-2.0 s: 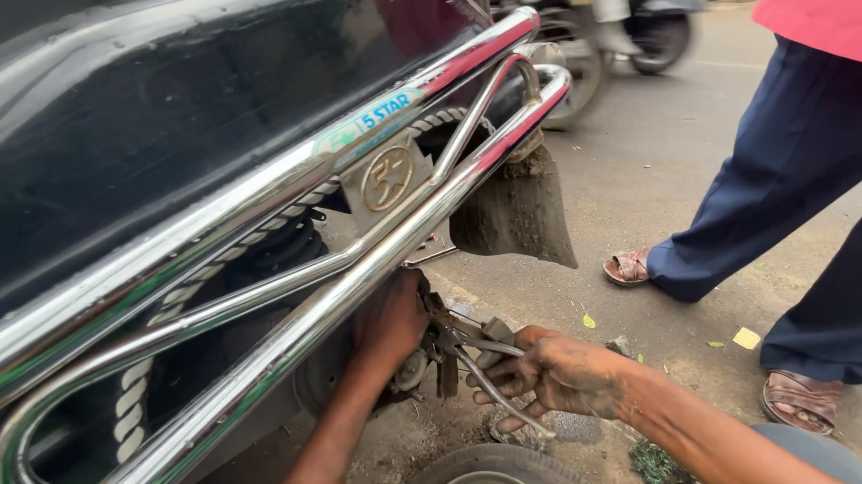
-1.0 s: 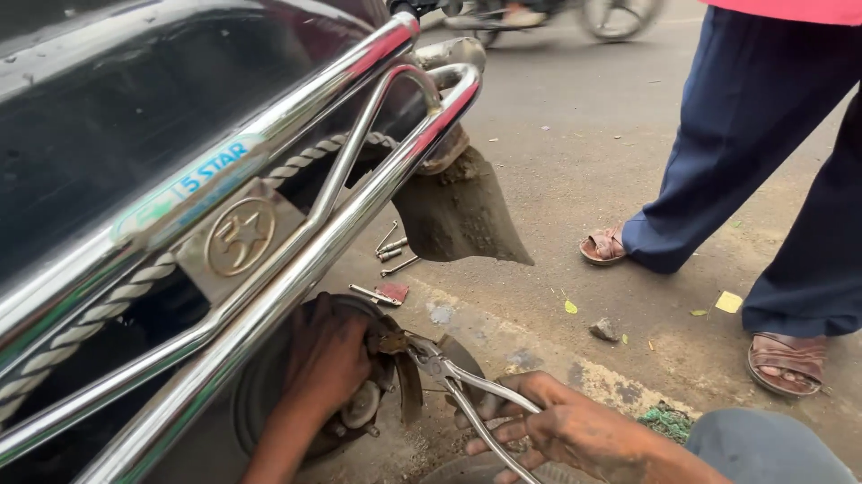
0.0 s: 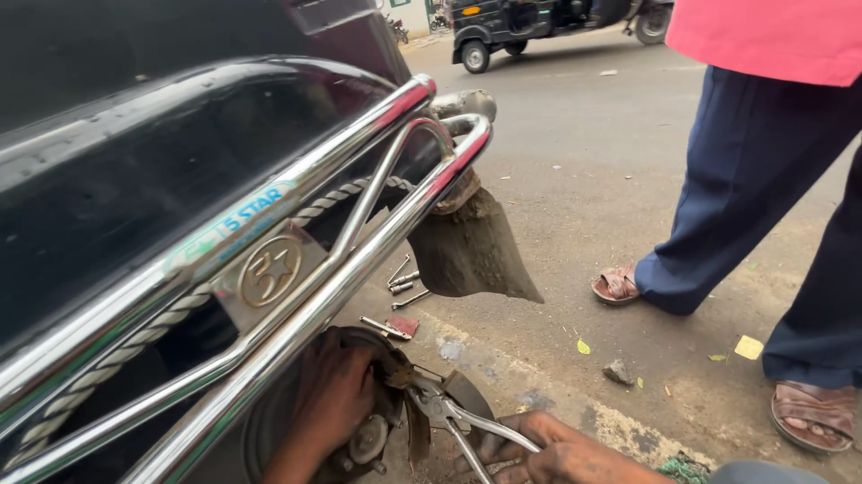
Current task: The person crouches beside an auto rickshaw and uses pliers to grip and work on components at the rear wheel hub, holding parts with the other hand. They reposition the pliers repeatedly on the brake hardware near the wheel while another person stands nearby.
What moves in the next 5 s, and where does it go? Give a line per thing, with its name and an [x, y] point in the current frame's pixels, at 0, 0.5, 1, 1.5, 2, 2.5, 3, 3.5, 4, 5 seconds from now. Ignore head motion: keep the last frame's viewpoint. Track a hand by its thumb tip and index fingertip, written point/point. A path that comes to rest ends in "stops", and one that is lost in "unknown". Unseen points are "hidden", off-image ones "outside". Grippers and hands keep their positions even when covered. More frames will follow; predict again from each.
steel pliers: [458, 421] [425, 408] [427, 407] [425, 421] [441, 440] [444, 430] [435, 424] [434, 418] [452, 457] [436, 426]
left hand: [371, 377]/[379, 354] [367, 370]/[378, 342] [368, 369]/[376, 344] [373, 374]/[376, 348] [375, 374]/[372, 332] [376, 372]/[376, 334] [372, 373]/[378, 341] [374, 373]/[376, 339] [371, 383]/[392, 359] [367, 382]/[391, 365]
right hand: [532, 472]/[498, 446] [489, 439]/[439, 399] [473, 445]/[453, 427] [435, 458]/[446, 469] outside/[485, 452] outside/[446, 437] [482, 455]/[446, 418] [458, 444]/[459, 428] outside/[465, 469] [486, 476]/[448, 435]

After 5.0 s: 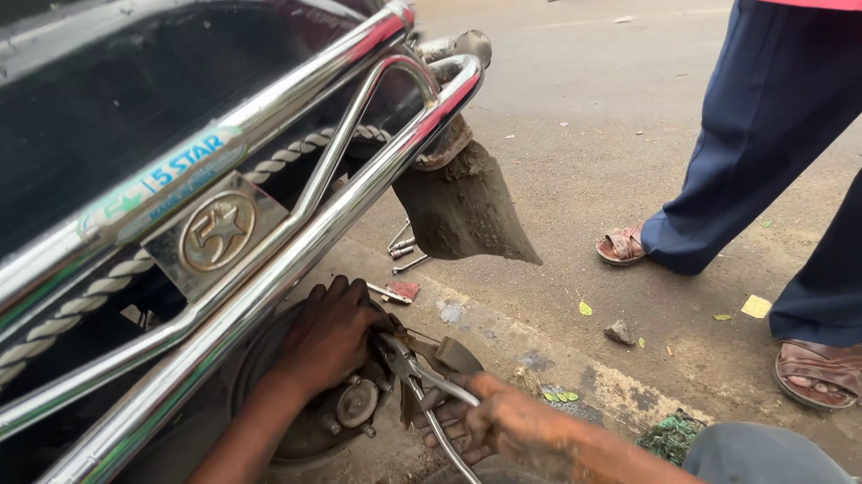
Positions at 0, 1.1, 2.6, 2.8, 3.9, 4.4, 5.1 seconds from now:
steel pliers: [427, 384] [419, 384] [410, 387] [409, 384] [401, 377] [406, 375] [476, 349]
left hand: [355, 342]/[381, 324] [364, 338]/[381, 322] [360, 338]/[379, 320] [368, 327]/[375, 312] [368, 335]/[379, 314] [365, 320]/[374, 304] [371, 336]/[359, 320]
right hand: [476, 434]/[439, 393] [454, 414]/[449, 397] [455, 428]/[427, 395] [465, 413]/[427, 384] [449, 410]/[410, 381] [481, 408]/[433, 371] [544, 388]/[487, 346]

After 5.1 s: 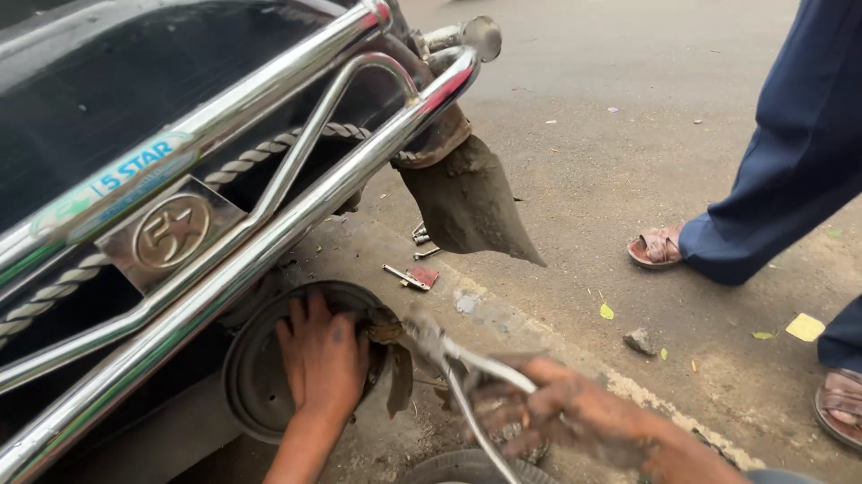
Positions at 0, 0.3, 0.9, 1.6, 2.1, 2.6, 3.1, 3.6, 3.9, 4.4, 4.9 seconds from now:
steel pliers: [465, 367] [448, 366] [432, 342] [425, 343] [423, 339] [454, 338] [461, 338] [466, 339] [472, 341] [467, 307] [416, 316]
curved brake shoe assembly: [447, 379] [452, 387] [452, 380] [435, 390] [436, 392] [441, 383] [447, 390] [443, 390] [442, 391] [453, 377] [440, 385]
left hand: [362, 342]/[351, 324] [352, 335]/[356, 323] [359, 312]/[362, 284] [349, 299]/[352, 286] [353, 300]/[348, 277] [367, 302]/[354, 273] [357, 322]/[364, 303] [357, 307]/[364, 286] [355, 306]/[362, 289] [361, 315]/[371, 290] [353, 292]/[353, 272]
right hand: [529, 419]/[479, 363] [530, 412]/[477, 370] [524, 372]/[459, 337] [496, 359]/[454, 329] [482, 358]/[458, 321] [498, 352]/[486, 329] [485, 345]/[490, 324] [529, 354]/[488, 320] [522, 351]/[490, 310] [539, 309]/[485, 299] [484, 322]/[437, 304]

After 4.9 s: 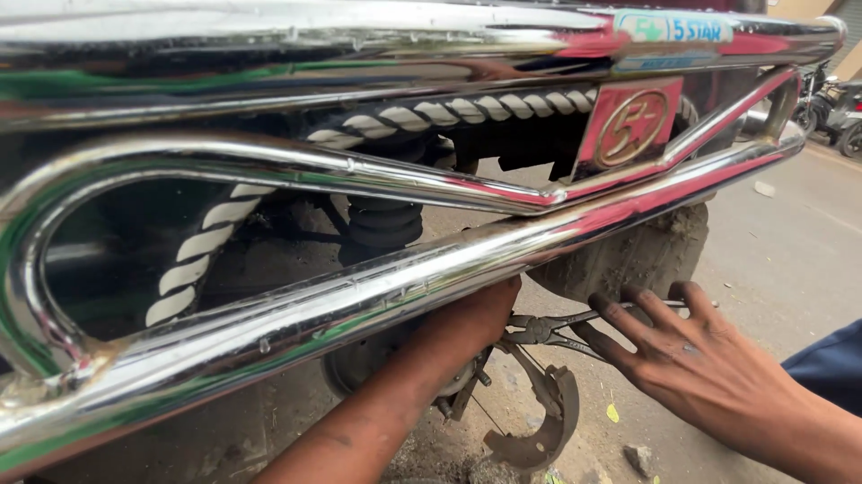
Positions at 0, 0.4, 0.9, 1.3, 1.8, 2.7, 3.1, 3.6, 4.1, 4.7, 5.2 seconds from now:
steel pliers: [566, 331] [564, 336] [559, 338] [563, 337] [558, 328] [567, 342] [569, 346] [577, 345] [579, 345] [571, 345] [559, 336]
curved brake shoe assembly: [556, 405] [555, 402] [552, 402] [555, 401] [555, 398] [550, 395] [553, 394] [556, 393] [554, 392] [554, 393] [539, 393]
left hand: [513, 276]/[511, 258] [507, 284]/[503, 277] [508, 280]/[503, 275] [509, 281]/[504, 287] [502, 293]/[503, 285] [494, 287]/[497, 287] [491, 286]/[497, 283] [499, 283]/[503, 282] [491, 288]/[502, 283] [487, 292]/[501, 288] [487, 290]/[491, 285]
right hand: [644, 372]/[597, 331] [630, 389]/[601, 339] [637, 391]/[589, 344] [643, 398]/[606, 348] [642, 392]/[587, 341] [603, 363]/[600, 361] [603, 365]/[603, 339] [608, 371]/[608, 362] [614, 372]/[611, 359] [612, 343]/[608, 340] [608, 337]/[600, 331]

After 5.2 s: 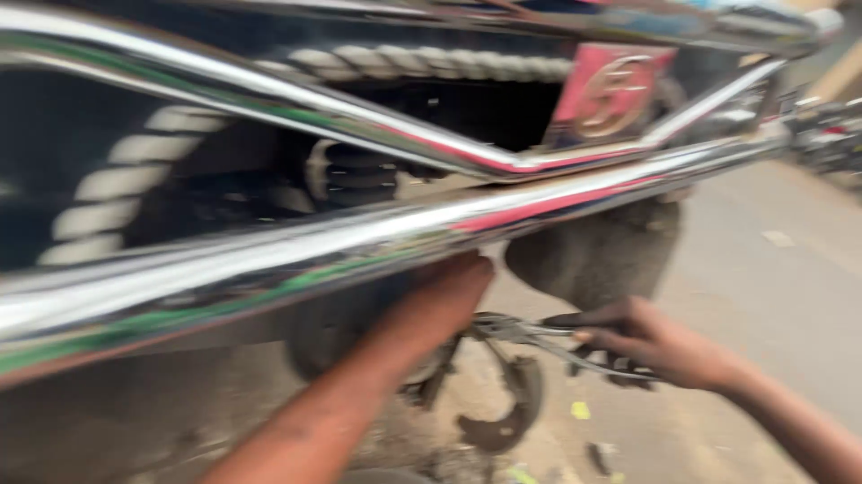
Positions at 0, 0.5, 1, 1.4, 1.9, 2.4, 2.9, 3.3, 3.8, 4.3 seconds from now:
steel pliers: [545, 337] [567, 341] [565, 345] [611, 347] [507, 365] [476, 361] [468, 360] [475, 358] [477, 364] [507, 388]
curved brake shoe assembly: [521, 393] [544, 393] [535, 399] [536, 394] [532, 378] [530, 377] [534, 381] [531, 377] [535, 379] [543, 370]
left hand: [477, 287]/[481, 282] [497, 279]/[501, 274] [485, 289]/[496, 284] [472, 297]/[483, 284] [461, 304]/[470, 276] [466, 308]/[477, 274] [483, 269]/[496, 253] [473, 280]/[489, 263] [474, 278]/[489, 264] [515, 273]/[514, 245]
right hand: [595, 341]/[587, 335] [592, 338]/[580, 332] [587, 342]/[578, 339] [641, 393]/[634, 367] [583, 459]/[530, 392] [505, 442]/[491, 378] [491, 438]/[478, 375] [510, 435]/[488, 377] [497, 440]/[487, 394] [558, 476]/[544, 438]

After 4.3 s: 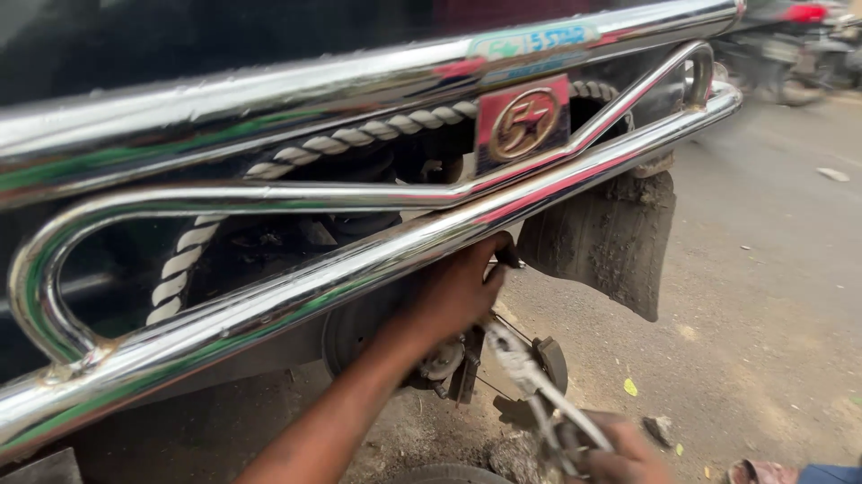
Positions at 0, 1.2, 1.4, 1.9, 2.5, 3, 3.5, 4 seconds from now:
steel pliers: [528, 380] [524, 358] [514, 355] [507, 358] [536, 359] [563, 326] [519, 315] [521, 319]
curved brake shoe assembly: [547, 363] [554, 361] [561, 364] [573, 360] [570, 352] [569, 360] hidden hidden
left hand: [507, 276]/[505, 248] [510, 384]/[504, 376] [471, 365]/[493, 370] [498, 376]/[514, 378] [493, 371]/[498, 363] [502, 359]/[483, 350] [503, 365]/[481, 348] [503, 368]/[485, 354]
right hand: [586, 458]/[571, 423] [565, 428]/[534, 390] [572, 435]/[534, 391] [568, 415]/[531, 381] [602, 423]/[579, 383] [628, 420]/[589, 359] [550, 374]/[543, 328] [535, 355]/[536, 323]

